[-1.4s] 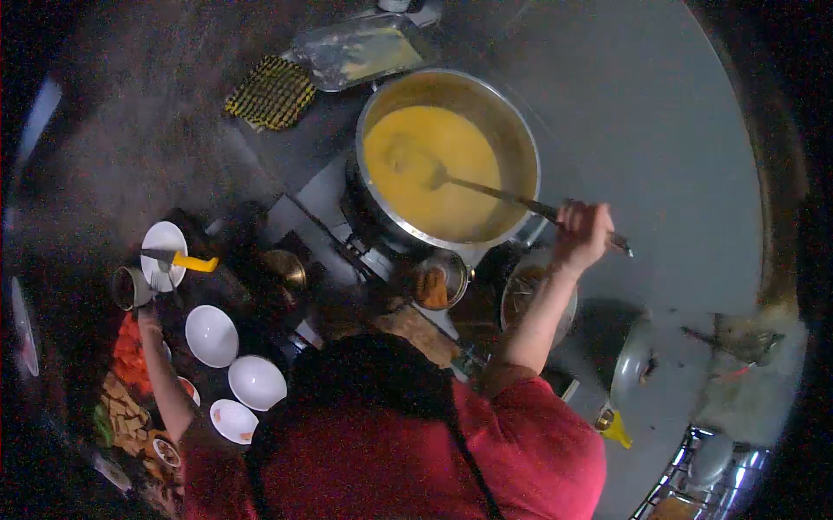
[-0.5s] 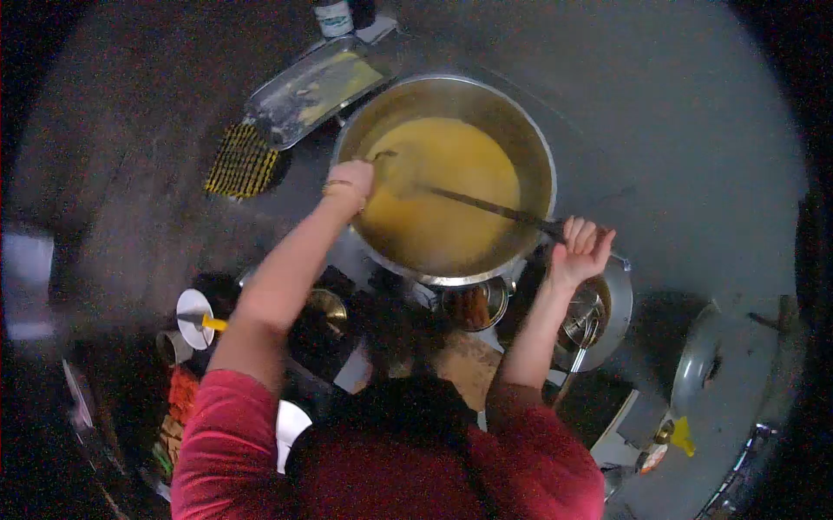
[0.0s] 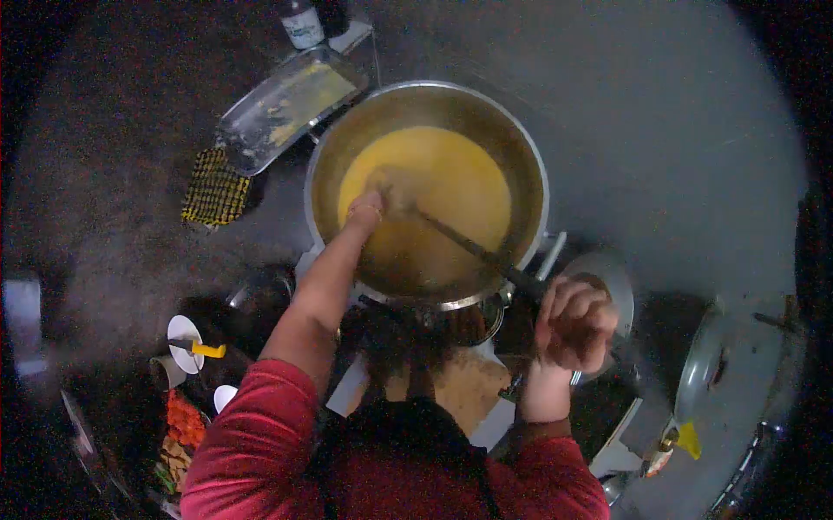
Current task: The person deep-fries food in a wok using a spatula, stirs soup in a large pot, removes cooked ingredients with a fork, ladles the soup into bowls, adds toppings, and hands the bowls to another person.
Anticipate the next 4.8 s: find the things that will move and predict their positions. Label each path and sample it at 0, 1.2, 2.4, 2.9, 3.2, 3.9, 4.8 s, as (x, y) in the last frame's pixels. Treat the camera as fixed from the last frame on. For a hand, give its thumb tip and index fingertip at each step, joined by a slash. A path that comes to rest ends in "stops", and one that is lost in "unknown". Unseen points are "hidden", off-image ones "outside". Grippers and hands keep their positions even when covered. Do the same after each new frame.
long-handled metal ladle: (482, 253) (429, 472) (459, 331) (431, 339) (477, 321) (538, 266) (537, 171)
metal fork: hidden (290, 183) (310, 171) (325, 208) (358, 201) (315, 50) (361, 131)
cooked chicken piece: (394, 188) (360, 136) (378, 130) (376, 167) (410, 149) (331, 35) (310, 89)
left hand: (379, 200)/(377, 200) (262, 209)/(290, 207) (293, 187)/(318, 184) (308, 221)/(328, 214) (347, 202)/(366, 196) (303, 48)/(319, 48) (271, 65)/(270, 62)
right hand: (607, 330)/(582, 326) outside (449, 322)/(465, 337) (432, 337)/(454, 353) (477, 313)/(496, 330) (528, 253)/(537, 267) (590, 150)/(584, 168)

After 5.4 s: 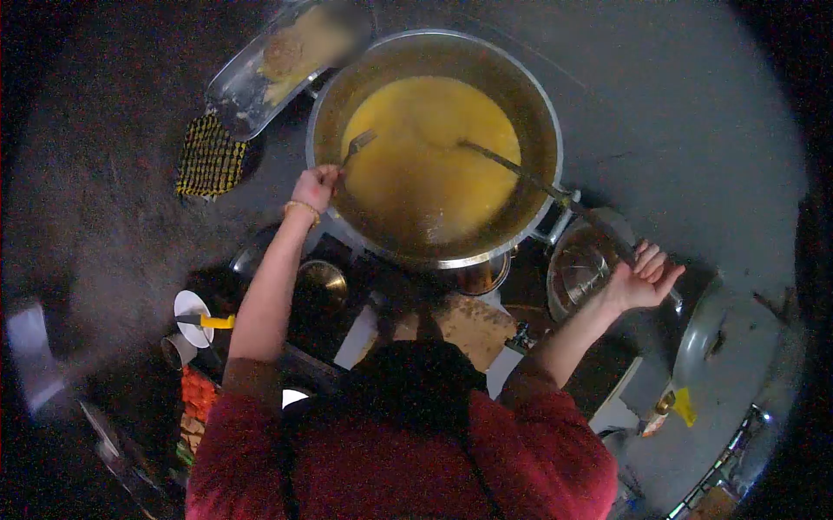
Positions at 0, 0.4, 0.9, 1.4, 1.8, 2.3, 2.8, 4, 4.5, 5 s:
long-handled metal ladle: (547, 190) (526, 180) (517, 168) (510, 180) (517, 198) (534, 210) (614, 322) (466, 364) (485, 349) (474, 335)
metal fork: (354, 148) (341, 144) (320, 137) (342, 140) (357, 143) (374, 146) (376, 136) (363, 158) (371, 171) hidden
cooked chicken piece: hidden hidden hidden hidden hidden (401, 136) (409, 102) (408, 91) (410, 95) (378, 1)
left hand: (334, 170)/(340, 173) (322, 164)/(325, 164) (307, 151)/(307, 145) (359, 152)/(357, 154) (368, 160)/(368, 157) (362, 158)/(361, 154) (364, 151)/(366, 146) (345, 157)/(351, 151) (353, 172)/(356, 161) (265, 53)/(282, 48)
right hand: (685, 269)/(656, 282) (593, 185)/(582, 200) (636, 197)/(607, 218) (650, 225)/(622, 245) (656, 242)/(628, 264) (703, 363)/(701, 349) outside/(670, 502) (458, 394)/(466, 395) (474, 351)/(485, 355) (464, 339)/(473, 343)

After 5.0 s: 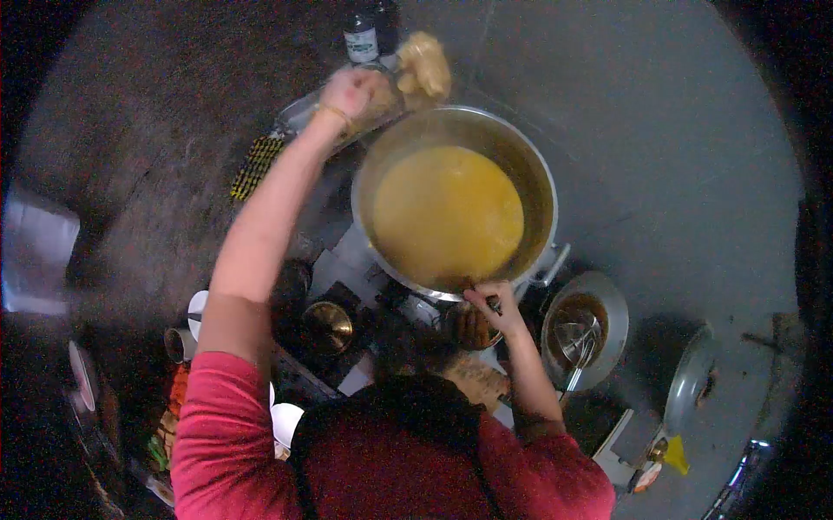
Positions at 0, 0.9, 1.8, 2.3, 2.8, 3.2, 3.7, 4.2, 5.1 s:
long-handled metal ladle: (478, 289) (528, 222) (540, 199) (535, 227) (551, 250) (544, 289) (537, 259) (548, 266) (486, 311)
metal fork: hidden hidden (371, 172) (402, 176) (420, 198) (443, 200) (396, 155) (396, 182) (395, 228)
cooked chicken piece: (423, 69) (319, 115) stops
left hand: (375, 76)/(380, 78) (298, 76)/(294, 71) (345, 182)/(347, 176) (382, 184)/(378, 184) (415, 204)/(415, 203) (435, 208)/(440, 205) (372, 174)/(383, 174) (401, 203)/(398, 203) (392, 240)/(388, 239)
right hand: (469, 291)/(477, 296) (555, 198)/(551, 207) (626, 220)/(608, 235) (635, 258)/(614, 278) (664, 339)/(646, 334) (622, 421)/(615, 406) (658, 283)/(634, 307) (690, 377)/(670, 368) (575, 472)/(578, 453)

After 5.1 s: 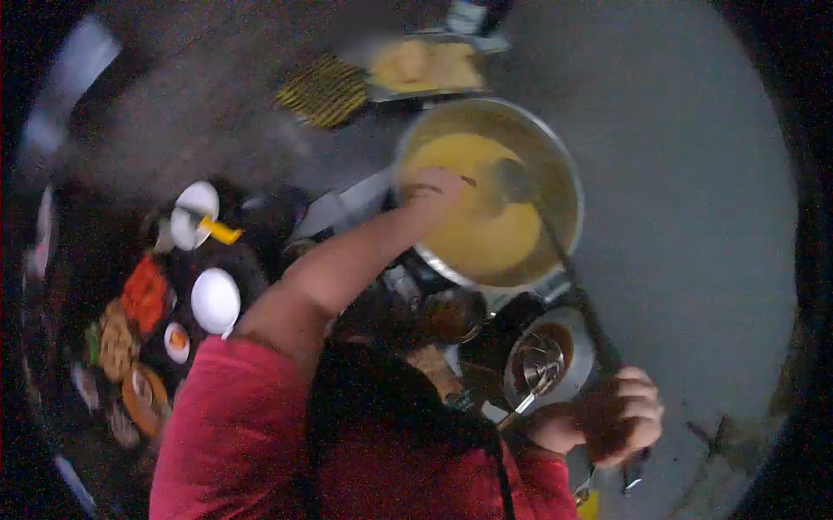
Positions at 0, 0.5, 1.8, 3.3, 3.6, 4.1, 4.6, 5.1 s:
long-handled metal ladle: (566, 266) (568, 331) (565, 191) (584, 290) (525, 229) (568, 258) (582, 251) (601, 246)
metal fork: (453, 181) (448, 173) hidden (388, 193) (308, 197) (243, 218) (317, 192) (322, 181)
left hand: (446, 190)/(441, 189) (405, 215)/(460, 185) (341, 138)/(369, 103) (365, 205)/(365, 206) (289, 225)/(294, 219) (226, 256)/(233, 245) (293, 223)/(300, 217) (299, 211)/(306, 205)
right hand: (617, 443)/(613, 430) (682, 390)/(660, 406) (635, 248)/(619, 264) (566, 326)/(570, 338) (521, 216)/(518, 217) (624, 279)/(610, 288) (608, 259)/(600, 258) (658, 277)/(639, 286)

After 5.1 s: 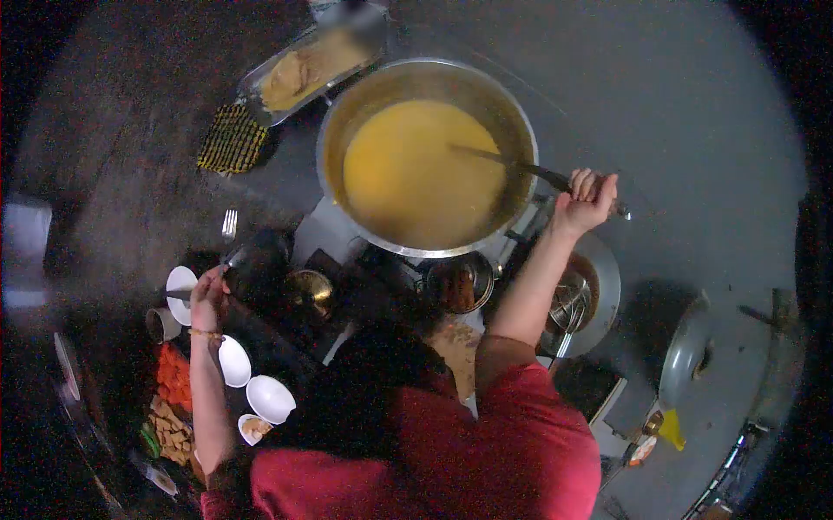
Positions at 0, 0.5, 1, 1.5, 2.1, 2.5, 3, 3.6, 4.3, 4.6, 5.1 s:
long-handled metal ladle: (525, 166) (472, 171) (478, 131) (475, 164) (487, 136) (507, 135) (502, 173) (516, 193) (554, 246) (470, 265) (472, 269)
metal fork: (226, 238) (236, 226) (202, 261) (218, 230) (252, 226) (274, 183) (351, 135) (398, 165) (406, 135) (403, 94) (405, 103)
cooked chicken piece: hidden hidden hidden hidden hidden hidden (389, 128) (414, 161) (421, 129) (428, 93) (426, 110)
left hand: (219, 272)/(225, 263) (227, 262)/(232, 251) (200, 292)/(205, 282) (208, 267)/(215, 257) (238, 254)/(245, 249) (253, 206)/(259, 207) (331, 158)/(329, 155) (392, 179)/(390, 176) (384, 146)/(397, 147) (379, 100)/(397, 107) (385, 109)/(399, 116)
right hand: (617, 173)/(596, 195) (476, 180)/(500, 198) (549, 107)/(541, 123) (599, 147)/(579, 182) (515, 97)/(512, 121) (581, 131)/(564, 150) (605, 195)/(584, 214) (611, 225)/(587, 241) (605, 370)/(611, 349) (425, 370)/(460, 358) (490, 378)/(526, 376)

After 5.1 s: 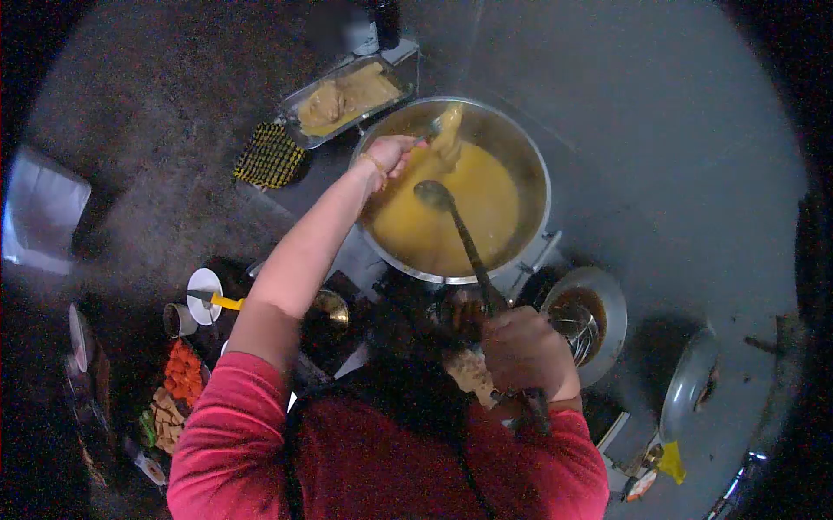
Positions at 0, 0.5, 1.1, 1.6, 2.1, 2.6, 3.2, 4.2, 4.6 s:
long-handled metal ladle: (478, 266) (493, 256) (495, 258) (488, 255) (484, 257) (478, 221) (492, 176) (435, 235) (487, 178)
metal fork: (429, 131) (416, 131) (418, 125) (409, 136) (394, 111) (326, 43) hidden (340, 187) (314, 196)
cooked chicken piece: (446, 138) (437, 128) (441, 121) (433, 136) (415, 108) (356, 36) (358, 77) stops
left hand: (412, 135)/(423, 142) (398, 135)/(412, 141) (397, 128)/(411, 135) (398, 138)/(404, 142) (377, 103)/(387, 110) (312, 41)/(323, 46) (254, 92)/(249, 92) (325, 211)/(329, 205) (299, 220)/(306, 216)
right hand: (488, 357)/(520, 360) (546, 421)/(545, 389) (526, 392)/(543, 371) (483, 375)/(524, 342) (473, 261)/(489, 272) (464, 212)/(473, 221) (483, 152)/(487, 160) (422, 236)/(430, 235) (534, 152)/(530, 164)

